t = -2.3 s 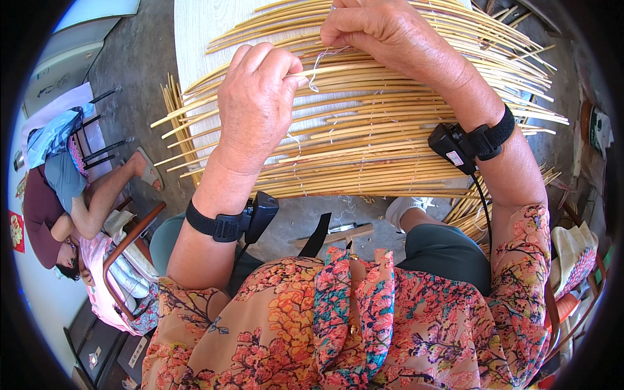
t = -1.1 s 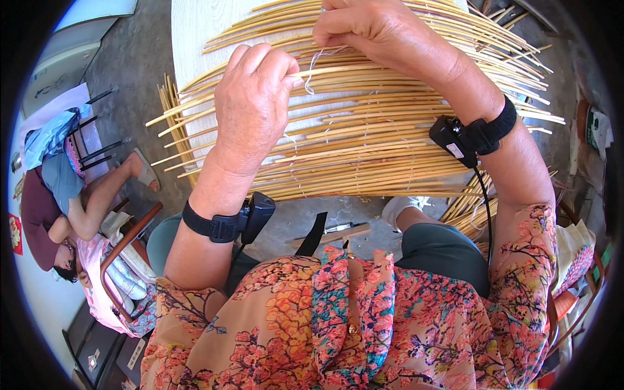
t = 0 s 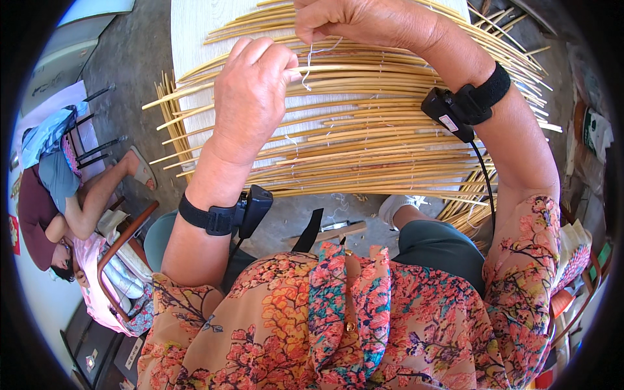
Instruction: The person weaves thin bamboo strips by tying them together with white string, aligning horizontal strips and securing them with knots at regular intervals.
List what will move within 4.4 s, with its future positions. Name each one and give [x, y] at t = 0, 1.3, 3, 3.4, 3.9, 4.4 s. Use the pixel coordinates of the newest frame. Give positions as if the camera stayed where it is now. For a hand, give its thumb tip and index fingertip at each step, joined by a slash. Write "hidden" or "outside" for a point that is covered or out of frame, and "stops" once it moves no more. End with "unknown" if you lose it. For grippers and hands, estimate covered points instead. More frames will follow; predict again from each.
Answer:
white string: [309, 60] [303, 75] [302, 60] stops
right hand: [322, 36]/[321, 42] [302, 54]/[296, 60] [299, 40]/[310, 48] [310, 38]/[308, 48] [307, 35]/[307, 40] [312, 34]/[309, 44]

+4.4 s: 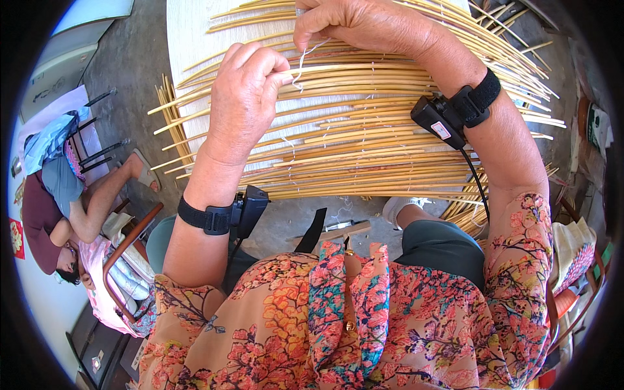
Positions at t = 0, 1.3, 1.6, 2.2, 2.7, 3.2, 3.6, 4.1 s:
white string: [302, 60] [301, 64] [301, 63] [300, 69] [304, 74] [308, 79] [308, 64] [301, 75]
right hand: [311, 38]/[308, 48] [313, 43]/[310, 42] [312, 45]/[308, 44] [324, 56]/[317, 55] [321, 65]/[316, 54] [318, 76]/[311, 63] [325, 56]/[325, 44] [321, 83]/[307, 77]

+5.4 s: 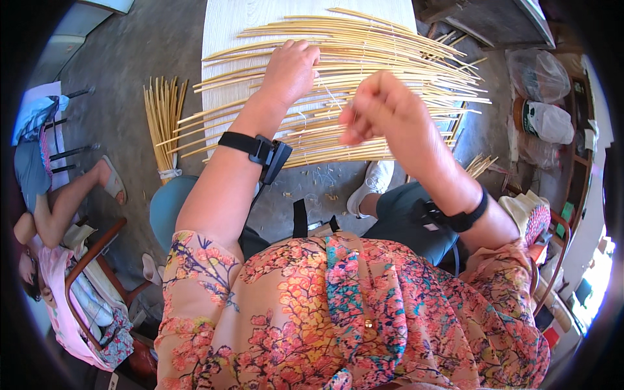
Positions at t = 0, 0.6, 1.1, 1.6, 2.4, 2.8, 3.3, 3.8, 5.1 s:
white string: [331, 96] [321, 88] [318, 90] [318, 75] [316, 68] [319, 71] [315, 69] [316, 70] [309, 66]
left hand: [315, 72]/[312, 64] [310, 66]/[307, 57] [306, 65]/[301, 54] [297, 61]/[296, 60] [296, 49]/[294, 50] [296, 49]/[295, 49] [295, 57]/[292, 53] [307, 58]/[303, 56] [303, 56]/[304, 58]
right hand: [359, 99]/[357, 106] [335, 91]/[334, 97] [336, 106]/[339, 98] [339, 94]/[340, 86] [333, 89]/[337, 81] [333, 78]/[338, 73] [339, 61]/[338, 64] [323, 74]/[321, 78] [314, 77]/[312, 80]

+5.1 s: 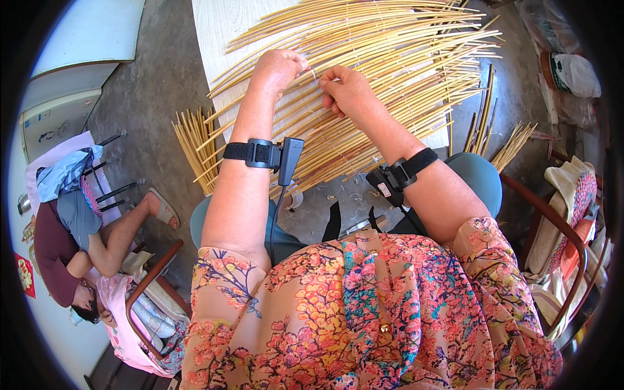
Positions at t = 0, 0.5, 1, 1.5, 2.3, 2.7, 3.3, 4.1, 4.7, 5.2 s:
white string: [313, 73] [315, 73] [317, 76] [326, 72] [329, 83] [331, 82] [328, 81] [334, 84] stops
left hand: [305, 64]/[307, 65] [304, 69]/[306, 68] [316, 73]/[312, 72] [318, 71]/[316, 69] [324, 78]/[321, 76] [327, 72]/[318, 69] [313, 71]/[314, 66] [318, 69]/[318, 64] [319, 73]/[321, 72] [327, 69]/[326, 63]
right hand: [321, 83]/[320, 87] [319, 81]/[320, 84] [319, 79]/[321, 85] [339, 59]/[340, 64] [326, 42]/[329, 41] [325, 65]/[325, 63] [338, 49]/[342, 46] [341, 57]/[343, 48] [325, 62]/[325, 61] [331, 55]/[332, 53]

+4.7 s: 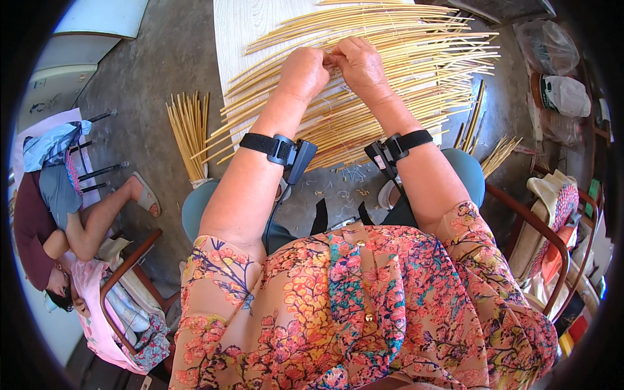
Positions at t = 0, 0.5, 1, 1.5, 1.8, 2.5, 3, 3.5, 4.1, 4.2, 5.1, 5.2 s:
white string: [336, 78] [341, 77] [335, 72] [339, 64] [340, 69] [354, 56] [344, 75] [341, 74] [334, 63] [332, 62] [344, 65] [344, 65]
left hand: [327, 66]/[328, 66] [335, 63]/[334, 58] [331, 65]/[329, 61] [330, 63]/[330, 61] [335, 69]/[333, 67] [332, 76]/[330, 68] [332, 57]/[335, 64] [334, 63]/[330, 68] [328, 55]/[327, 59] [328, 55]/[326, 57] [339, 68]/[338, 60] [339, 68]/[338, 62]
right hand: [335, 57]/[336, 55] [343, 50]/[344, 49] [344, 26]/[347, 27] [380, 20]/[375, 24] [375, 21]/[373, 25] [410, 5]/[411, 12] [380, 37]/[376, 40] [357, 58]/[358, 58] [351, 63]/[348, 61] [347, 64]/[345, 61] [357, 50]/[356, 50] [358, 51]/[356, 52]

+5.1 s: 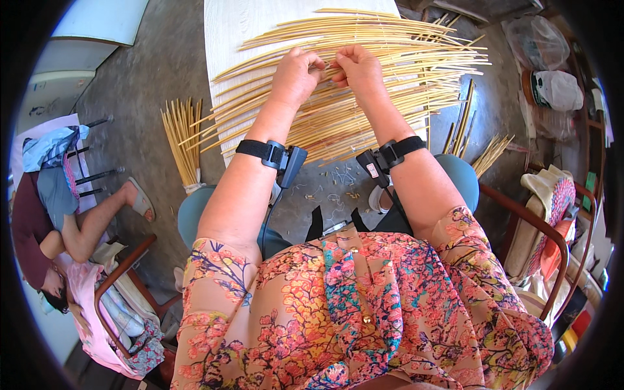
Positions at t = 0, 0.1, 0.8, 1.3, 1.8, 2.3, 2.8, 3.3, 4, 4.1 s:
white string: [327, 70] [326, 71] [342, 68] [341, 75] [317, 91] [319, 86] [312, 74] [305, 67] stops
mat of tied bamboo strips: [347, 84] [347, 84] [348, 85] [349, 84] [347, 82] [348, 81] [342, 74] [338, 69] stops
left hand: [321, 73]/[319, 65] [321, 73]/[319, 67] [315, 73]/[315, 71] [312, 74]/[314, 71] [301, 75]/[302, 73] [300, 74]/[299, 69] [284, 58]/[282, 55] [291, 60]/[283, 53] stops
right hand: [337, 54]/[336, 55] [338, 55]/[336, 56] [405, 42]/[398, 44] [383, 35]/[381, 38] [338, 99]/[338, 105] [327, 128]/[328, 128] [328, 103]/[331, 103] [329, 93]/[322, 86] [326, 91]/[315, 79] [326, 92]/[316, 80]

